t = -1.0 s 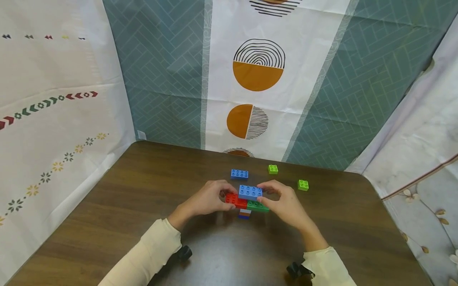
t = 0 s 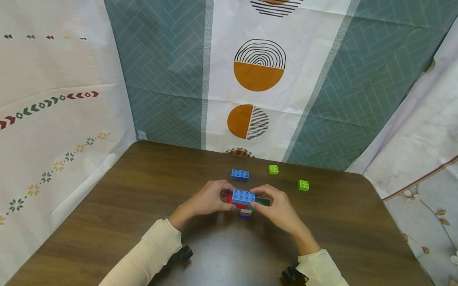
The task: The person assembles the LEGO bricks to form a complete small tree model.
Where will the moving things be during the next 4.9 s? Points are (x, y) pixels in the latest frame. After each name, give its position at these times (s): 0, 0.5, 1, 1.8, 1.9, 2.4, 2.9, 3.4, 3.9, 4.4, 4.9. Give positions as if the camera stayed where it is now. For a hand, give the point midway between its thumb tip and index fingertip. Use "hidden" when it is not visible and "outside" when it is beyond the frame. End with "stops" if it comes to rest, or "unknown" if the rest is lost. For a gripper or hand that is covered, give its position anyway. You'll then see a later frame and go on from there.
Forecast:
right hand: (248, 199) (248, 200) (248, 200) (248, 200) (248, 200) (248, 200) (248, 200) (247, 201) (247, 201) (252, 199) (278, 189)

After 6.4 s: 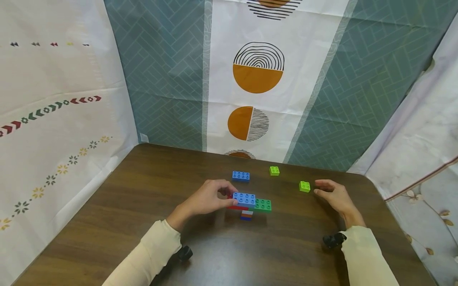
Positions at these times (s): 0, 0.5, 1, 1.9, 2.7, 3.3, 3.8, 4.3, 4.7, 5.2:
lime green 2x2 brick: (305, 187) (305, 187) (305, 186) (298, 184) (282, 190) (274, 195) (265, 200) stops
right hand: (313, 186) (307, 186) (306, 187) (301, 183) (285, 190) (276, 196) (266, 201) (262, 202) (261, 202) (259, 202)

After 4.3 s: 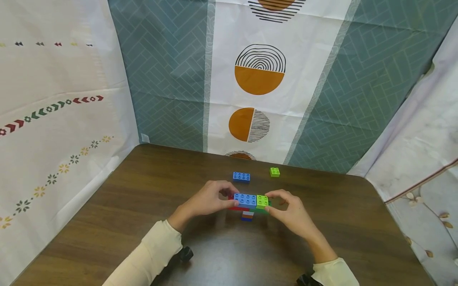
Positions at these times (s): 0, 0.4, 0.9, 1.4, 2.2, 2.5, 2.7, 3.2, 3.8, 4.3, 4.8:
left hand: (236, 201) (237, 201) (237, 201) (237, 201) (237, 201) (237, 201) (237, 200) (237, 201) (233, 192) (231, 176) (233, 172)

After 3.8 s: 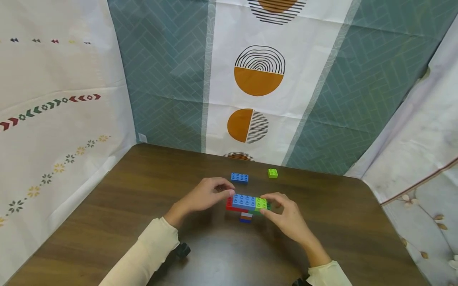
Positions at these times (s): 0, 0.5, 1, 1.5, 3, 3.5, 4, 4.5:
light blue 2x4 brick: (240, 178) (240, 178) (240, 178) (241, 178) (239, 176) (244, 184) (248, 192) (252, 199)
left hand: (232, 193) (230, 177) (232, 173) (233, 175) (229, 177) (232, 184) (236, 192) (240, 198)

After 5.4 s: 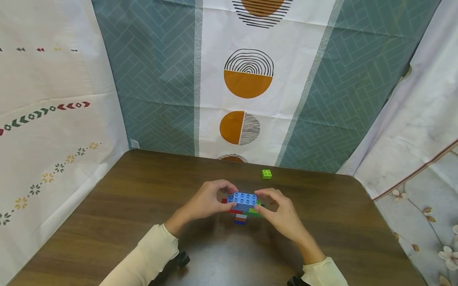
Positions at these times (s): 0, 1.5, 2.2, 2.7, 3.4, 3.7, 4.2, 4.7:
right hand: (253, 201) (251, 201) (251, 202) (250, 201) (257, 194) (261, 183) (267, 170) (270, 168)

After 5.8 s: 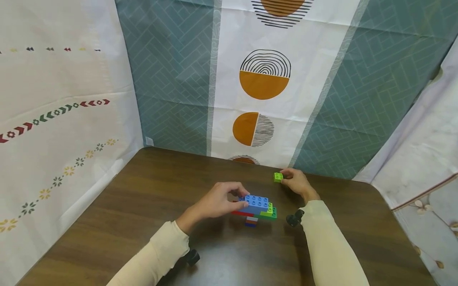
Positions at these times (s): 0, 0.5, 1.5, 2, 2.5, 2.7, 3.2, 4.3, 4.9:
lime green 2x2 brick: (278, 177) (278, 177) (274, 181) (267, 190) (258, 199) stops
right hand: (279, 177) (279, 177) (276, 182) (269, 190) (260, 200) stops

